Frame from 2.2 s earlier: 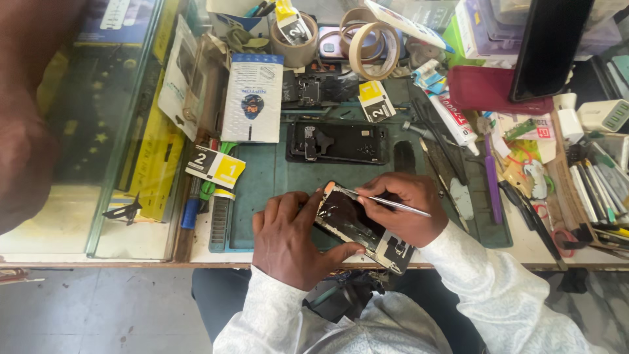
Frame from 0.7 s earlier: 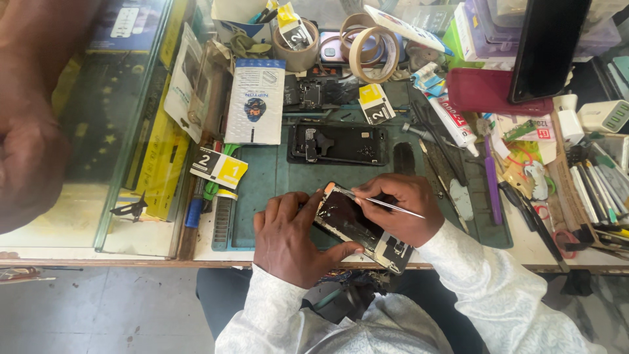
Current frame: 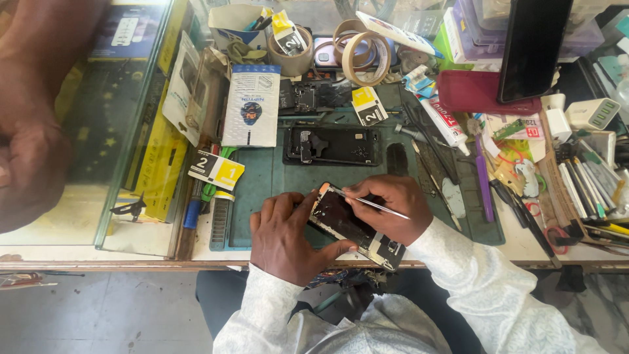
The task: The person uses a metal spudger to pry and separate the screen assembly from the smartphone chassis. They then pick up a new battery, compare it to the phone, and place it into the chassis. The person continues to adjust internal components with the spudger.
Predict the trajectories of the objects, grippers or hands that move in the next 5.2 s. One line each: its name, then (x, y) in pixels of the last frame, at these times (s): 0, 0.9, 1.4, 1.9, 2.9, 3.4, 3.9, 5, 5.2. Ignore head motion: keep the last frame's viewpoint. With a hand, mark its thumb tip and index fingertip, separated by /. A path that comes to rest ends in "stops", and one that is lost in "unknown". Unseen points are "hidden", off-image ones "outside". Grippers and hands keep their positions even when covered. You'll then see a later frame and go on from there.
phone chassis with orange end: (357, 226) (356, 225) (356, 225) (355, 225) (348, 228) (348, 228) (348, 228) (337, 216) (336, 216)
metal tweezers: (371, 204) (371, 202) (368, 211) (371, 212) (414, 309) (409, 259) (354, 243) (348, 236) (343, 232)
left hand: (357, 252)/(315, 189) (357, 252)/(314, 189) (356, 252)/(314, 187) (355, 252)/(315, 190) (353, 332)/(339, 327) outside/(312, 345) (309, 259)/(284, 237) (323, 252)/(294, 213) (319, 248)/(294, 214)
right hand: (351, 205)/(355, 196) (347, 202)/(352, 193) (350, 205)/(350, 198) (353, 205)/(355, 199) (389, 330)/(389, 316) (387, 267)/(382, 251) (333, 249)/(336, 234) (329, 240)/(331, 225) (322, 237)/(326, 223)

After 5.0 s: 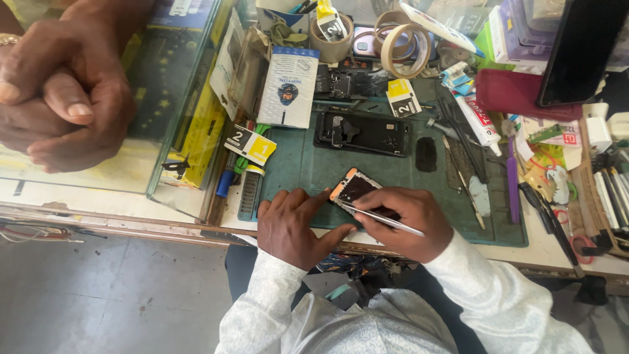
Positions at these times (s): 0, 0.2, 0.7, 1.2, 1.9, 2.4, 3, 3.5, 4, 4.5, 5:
metal tweezers: (381, 218) (375, 215) (378, 220) (379, 223) (381, 219) (381, 223) (390, 218) (401, 223) (411, 231) (371, 215) (373, 216)
left hand: (353, 232)/(327, 191) (348, 227)/(327, 192) (351, 224)/(326, 195) (351, 227)/(328, 191) (353, 225)/(328, 193) (353, 227)/(328, 194) (354, 224)/(328, 193) (326, 194)/(324, 198) (314, 219)/(316, 225) (335, 241)/(329, 213) (334, 237)/(329, 215)
right hand: (361, 220)/(364, 205) (353, 217)/(358, 204) (359, 219)/(361, 207) (359, 221)/(361, 211) (358, 219)/(360, 208) (359, 220)/(362, 210) (369, 217)/(370, 206) (379, 222)/(385, 212) (389, 230)/(392, 217) (349, 214)/(354, 203) (352, 212)/(357, 203)

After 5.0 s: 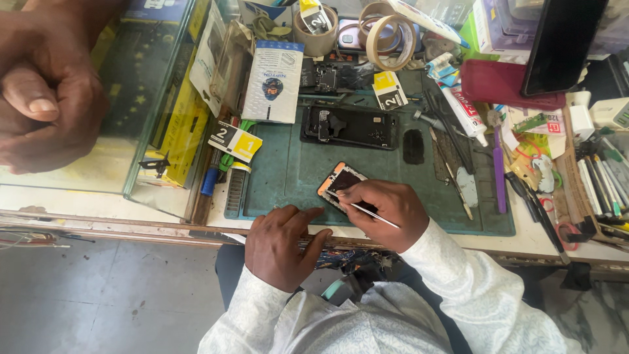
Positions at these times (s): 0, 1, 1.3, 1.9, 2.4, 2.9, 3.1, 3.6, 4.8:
metal tweezers: (364, 210) (360, 219) (360, 215) (364, 208) (366, 210) (367, 205) (361, 206) (361, 211) (411, 324)
left hand: (326, 232)/(320, 211) (328, 228)/(319, 201) (328, 228)/(317, 200) (321, 214)/(311, 192) (313, 192)/(311, 191) (302, 208)/(302, 206) (311, 251)/(305, 262) (320, 260)/(312, 266) (355, 321)/(341, 320)
right hand: (343, 207)/(348, 198) (341, 212)/(342, 205) (342, 212)/(345, 202) (342, 206)/(347, 195) (343, 208)/(347, 197) (344, 204)/(347, 195) (340, 206)/(342, 196) (340, 209)/(345, 199) (385, 336)/(383, 320)

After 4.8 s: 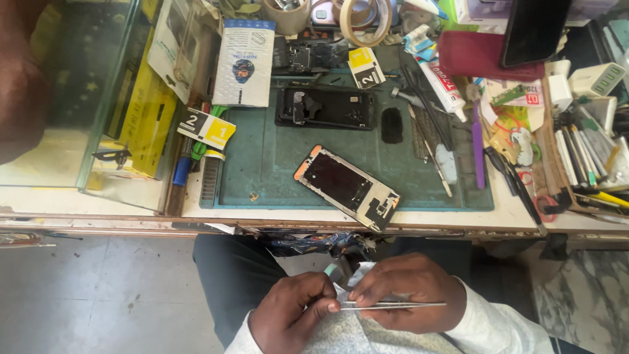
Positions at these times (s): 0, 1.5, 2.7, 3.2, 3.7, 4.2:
metal tweezers: (393, 306) (440, 218) (412, 223) (411, 227) (412, 223) (406, 225)
left hand: (339, 306)/(326, 305) (329, 214)/(350, 144) (326, 207)/(300, 150) (326, 206)/(299, 152) stops
right hand: (368, 319)/(366, 303) (418, 219)/(418, 202) (390, 225)/(392, 217) (382, 222)/(390, 218) stops

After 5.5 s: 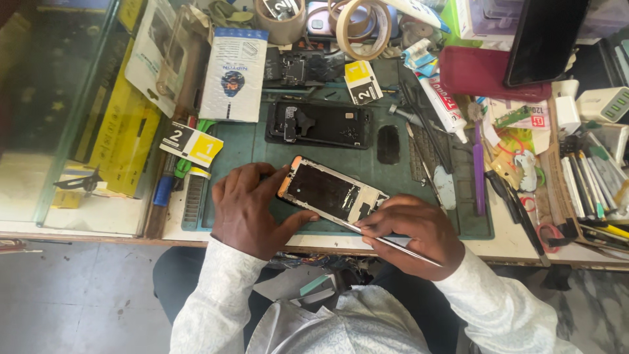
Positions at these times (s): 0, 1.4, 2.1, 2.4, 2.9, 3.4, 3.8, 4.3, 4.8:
metal tweezers: (397, 246) (404, 247) (396, 244) (391, 242) (390, 243) (388, 242) (407, 245) (410, 244) (417, 244)

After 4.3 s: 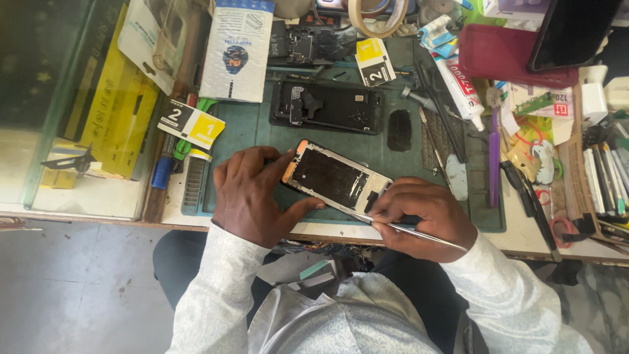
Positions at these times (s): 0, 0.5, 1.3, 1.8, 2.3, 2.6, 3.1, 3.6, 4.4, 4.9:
phone chassis with orange end: (337, 181) (336, 182) (339, 180) (339, 183) (333, 186) (333, 186) (333, 186) (332, 186) (363, 246) (381, 240)
metal tweezers: (419, 234) (426, 235) (417, 237) (408, 227) (405, 290) (429, 229) (415, 233) (433, 226) (503, 272) (493, 278)
left hand: (320, 207)/(291, 148) (319, 209)/(292, 148) (321, 208)/(291, 151) (321, 208)/(290, 147) (345, 297)/(321, 285) (322, 306)/(288, 289) (323, 254)/(313, 195) (319, 251)/(310, 192) (299, 290)/(250, 201) (312, 228)/(317, 186)
right hand: (377, 231)/(386, 224) (383, 234)/(395, 224) (379, 239)/(388, 226) (374, 226)/(384, 217) (368, 302)/(368, 287) (395, 227)/(392, 210) (376, 224)/(366, 215) (401, 216)/(388, 206) (413, 309)/(489, 276) (420, 289)/(480, 266)

